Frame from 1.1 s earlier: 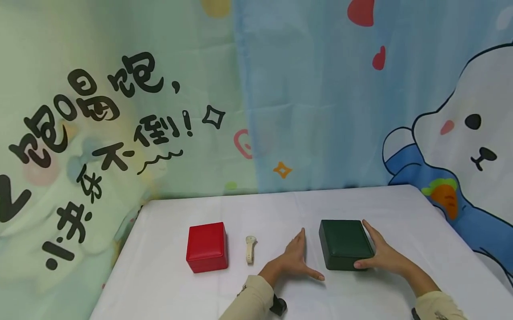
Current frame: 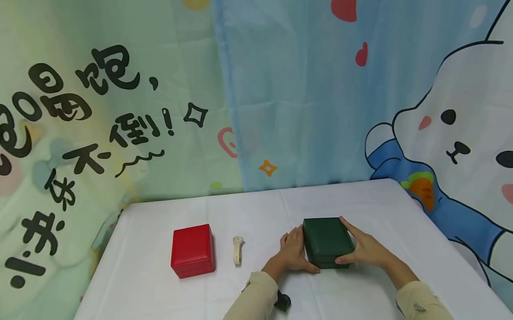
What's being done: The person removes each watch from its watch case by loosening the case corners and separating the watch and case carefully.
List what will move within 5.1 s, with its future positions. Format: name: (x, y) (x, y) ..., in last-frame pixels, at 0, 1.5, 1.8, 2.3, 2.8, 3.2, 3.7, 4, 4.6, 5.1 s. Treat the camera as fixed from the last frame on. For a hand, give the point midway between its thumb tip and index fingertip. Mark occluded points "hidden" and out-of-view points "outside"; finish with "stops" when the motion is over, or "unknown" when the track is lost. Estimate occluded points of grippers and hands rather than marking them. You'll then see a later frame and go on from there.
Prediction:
dark green watch box: (329, 242) (326, 233) (326, 234) (326, 234) (325, 233) (326, 233) (322, 230) stops
blue-gray wristwatch: hidden (330, 245) (330, 245) (330, 245) (331, 244) (331, 240) (321, 239) (303, 238) (287, 237) (284, 239)
white watch cushion: hidden (325, 244) (325, 244) (325, 244) (325, 243) (324, 239) (315, 239) (298, 238) (283, 237) (278, 238)
right hand: (349, 231) (345, 196) (350, 198) (344, 234) (336, 237) (337, 233) (327, 232) (309, 232) (292, 232) (286, 234)

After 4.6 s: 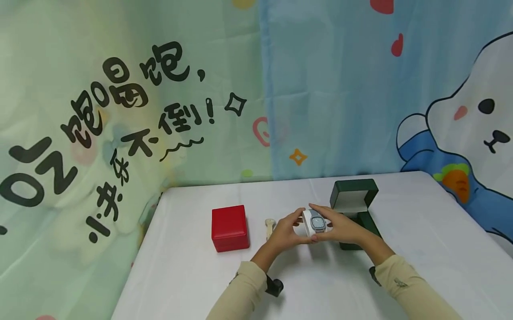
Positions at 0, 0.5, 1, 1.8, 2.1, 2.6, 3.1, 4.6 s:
white watch cushion: (313, 222) (308, 223) (307, 226) (305, 225) (304, 224) (302, 222) stops
left hand: (326, 219) (318, 221) (316, 222) (315, 222) (314, 221) (312, 218) stops
right hand: (324, 216) (318, 218) (317, 218) (315, 222) (314, 221) (313, 215) stops

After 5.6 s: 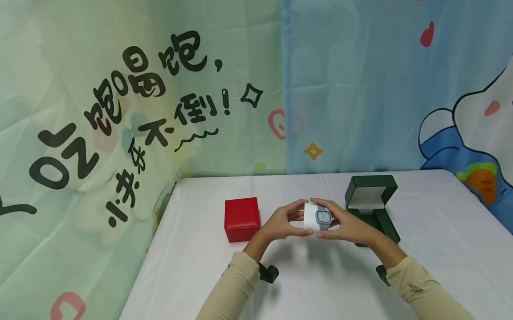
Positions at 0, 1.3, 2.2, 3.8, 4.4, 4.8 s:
blue-gray wristwatch: (323, 217) (357, 214) (401, 212) (405, 218) (408, 203) (408, 203)
white watch cushion: (314, 217) (333, 218) (321, 217) (321, 223) (341, 227) (361, 222)
left hand: (324, 213) (341, 215) (330, 212) (330, 216) (348, 221) (369, 216)
right hand: (326, 212) (348, 215) (395, 210) (403, 208) (355, 221) (375, 216)

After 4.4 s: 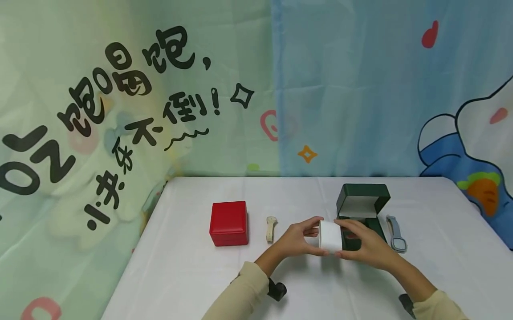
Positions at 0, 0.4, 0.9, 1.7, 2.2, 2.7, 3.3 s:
white watch cushion: (330, 236) (352, 231) (364, 232) (361, 234) stops
left hand: (338, 230) (361, 226) (371, 225) (365, 225) (357, 229) (358, 230) unknown
right hand: (345, 231) (367, 226) (378, 226) (374, 229) (375, 229) (397, 187) unknown

